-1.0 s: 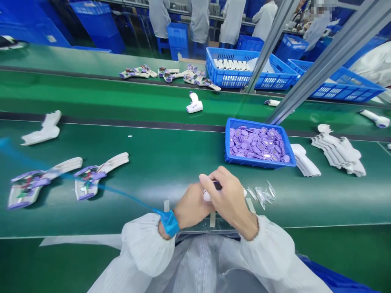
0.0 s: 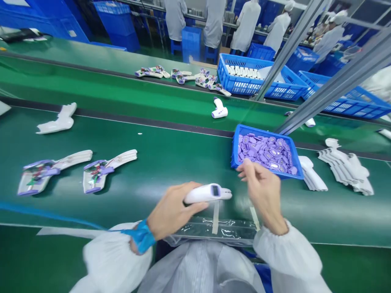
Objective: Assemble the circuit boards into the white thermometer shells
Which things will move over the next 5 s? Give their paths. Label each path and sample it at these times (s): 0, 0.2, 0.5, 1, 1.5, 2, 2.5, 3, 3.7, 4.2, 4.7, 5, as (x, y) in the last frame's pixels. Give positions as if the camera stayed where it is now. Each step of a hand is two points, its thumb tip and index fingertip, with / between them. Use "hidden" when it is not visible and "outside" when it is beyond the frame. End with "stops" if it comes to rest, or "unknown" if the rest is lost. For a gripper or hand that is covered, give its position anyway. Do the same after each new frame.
white and purple thermometer body: (206, 194) (196, 187) (199, 179) (206, 178) (208, 184) (209, 186) (208, 194) (192, 191) (145, 126) (145, 99) stops
thermometer body with circuit board: (105, 170) (105, 170) (105, 170) (105, 170) (105, 170) (105, 170) (105, 170) (105, 170) (105, 170) (131, 175) (206, 190) (216, 189)
small purple cover: hidden hidden hidden (244, 166) (234, 176) (238, 180) hidden hidden (141, 99) hidden hidden hidden
left hand: (206, 200)/(204, 192) (196, 191)/(198, 181) (209, 183)/(204, 177) (218, 180)/(217, 175) (226, 186)/(228, 176) (228, 188)/(231, 176) (214, 181)/(210, 187) (194, 175)/(192, 182) (99, 112)/(102, 131) (133, 179)/(130, 178) (210, 193)/(205, 191) (220, 192)/(214, 189)
right hand: (246, 162)/(239, 169) (254, 150)/(251, 146) (244, 145)/(244, 145) (248, 159)/(242, 155) (238, 181)/(228, 165) (236, 183)/(231, 170) (228, 194)/(224, 189) (208, 188)/(203, 200) (157, 163)/(158, 153) (146, 179)/(144, 172) (218, 193)/(213, 199) (242, 192)/(236, 188)

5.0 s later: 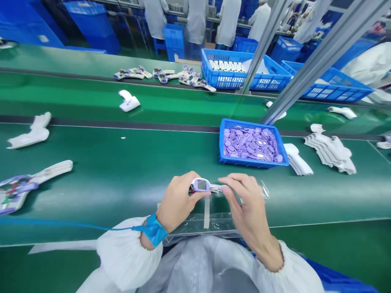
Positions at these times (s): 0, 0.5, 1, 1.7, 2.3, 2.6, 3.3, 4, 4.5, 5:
thermometer body with circuit board: (203, 186) (203, 179) (224, 190) (219, 187) (221, 199) (215, 208) (207, 186) (200, 207) (202, 195) (206, 196)
white thermometer shell cover: hidden hidden hidden (220, 198) (214, 211) (204, 215) (200, 188) (190, 212) (198, 204) (206, 196)
left hand: (207, 189)/(201, 187) (207, 181)/(201, 178) (222, 181)/(222, 184) (223, 198)/(220, 183) (204, 211)/(205, 190) (212, 217)/(209, 200) (204, 196)/(197, 192) (196, 217)/(194, 198) (205, 200)/(202, 195) (211, 202)/(205, 202)
right hand: (226, 187)/(221, 183) (261, 192)/(263, 195) unknown

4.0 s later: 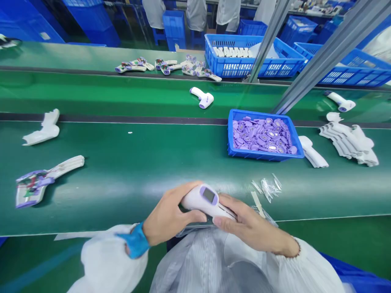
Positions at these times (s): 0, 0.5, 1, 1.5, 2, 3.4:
thermometer body with circuit board: (210, 199) (212, 187) (216, 189) (214, 185) (189, 170) (210, 187)
white thermometer shell cover: (202, 204) (209, 196) (217, 188) (213, 187) (191, 172) (212, 189)
left hand: (208, 209)/(204, 191) (216, 192)/(212, 187) (222, 194)/(215, 194) (216, 190)/(218, 185) (188, 174)/(186, 169) (200, 165)/(197, 182)
right hand: (220, 211)/(208, 198) (214, 154)/(217, 180) (225, 157)/(218, 177) (216, 156)/(218, 174) (237, 134)/(240, 135) (215, 190)/(213, 188)

